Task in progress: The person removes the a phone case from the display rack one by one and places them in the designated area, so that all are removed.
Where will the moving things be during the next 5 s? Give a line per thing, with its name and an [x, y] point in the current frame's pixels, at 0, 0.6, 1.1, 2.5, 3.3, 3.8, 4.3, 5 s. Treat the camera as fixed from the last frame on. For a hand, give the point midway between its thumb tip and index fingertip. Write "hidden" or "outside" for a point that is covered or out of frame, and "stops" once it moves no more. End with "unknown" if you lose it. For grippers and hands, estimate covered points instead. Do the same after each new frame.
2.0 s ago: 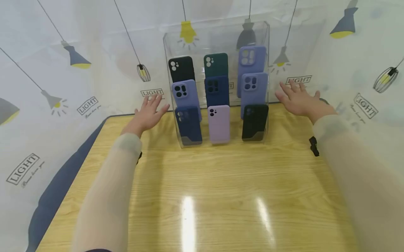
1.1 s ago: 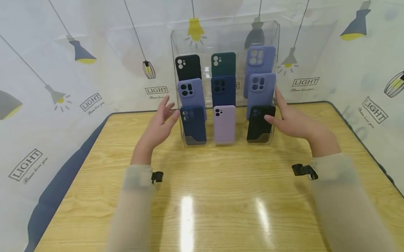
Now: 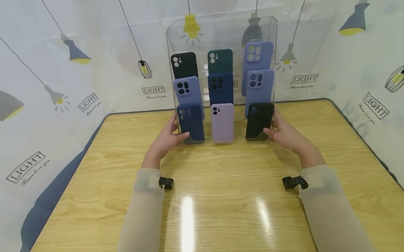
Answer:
navy blue phone case: [191, 124] [191, 124] [191, 124] [191, 125] [193, 122] [198, 111] [237, 138] [265, 175]
left hand: [185, 121] [186, 122] [187, 122] [184, 115] [185, 111] [187, 103] [226, 119] [254, 151]

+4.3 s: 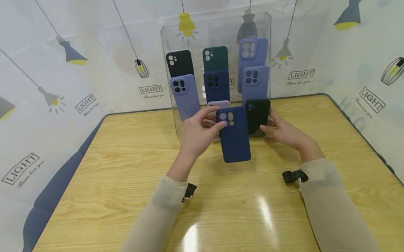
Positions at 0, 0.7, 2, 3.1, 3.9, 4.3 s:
navy blue phone case: [234, 134] [263, 171] [270, 179] stops
light pink phone case: [218, 106] [218, 106] [218, 106] [218, 106] [221, 122] [221, 120]
left hand: [222, 116] [251, 148] [258, 154] [215, 113] stops

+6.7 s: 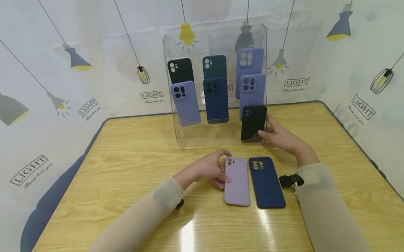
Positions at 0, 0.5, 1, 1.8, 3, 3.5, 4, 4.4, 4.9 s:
black phone case: [253, 124] [253, 124] [253, 124] [253, 124] [254, 124] [253, 121] [249, 115] [239, 120] [221, 139]
left hand: [231, 165] [234, 167] [226, 148] [246, 113] [247, 119] [245, 119] [240, 113] [229, 114] [212, 129]

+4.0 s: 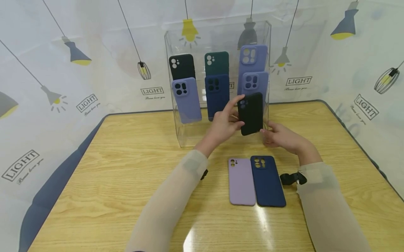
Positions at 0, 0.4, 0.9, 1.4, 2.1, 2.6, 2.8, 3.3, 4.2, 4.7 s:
black phone case: [251, 113] [240, 118] [222, 138] [213, 170] [218, 178] stops
left hand: [242, 111] [231, 112] [213, 127] [208, 156] [211, 163] [213, 162] [214, 161] [233, 134] [246, 85] [249, 85]

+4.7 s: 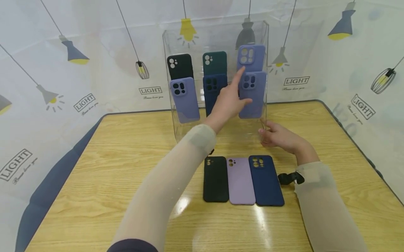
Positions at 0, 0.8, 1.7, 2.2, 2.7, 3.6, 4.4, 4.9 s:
lavender blue phone case: [252, 94] [252, 96] [253, 97] [253, 96] [251, 95] [239, 93] [207, 131] [186, 159]
left hand: [247, 85] [246, 88] [245, 89] [245, 90] [245, 89] [230, 89] [198, 119] [180, 143]

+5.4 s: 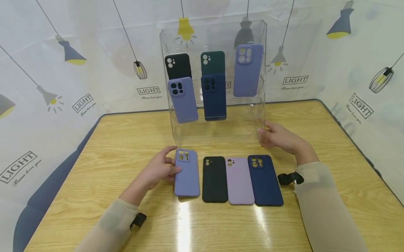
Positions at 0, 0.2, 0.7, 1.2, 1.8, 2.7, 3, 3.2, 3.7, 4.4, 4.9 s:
lavender blue phone case: [187, 173] [188, 175] [191, 178] stops
left hand: [180, 156] [182, 159] [186, 162] [187, 164] [187, 161] [172, 99] [175, 91] [177, 89] [177, 90] [189, 83] [210, 85]

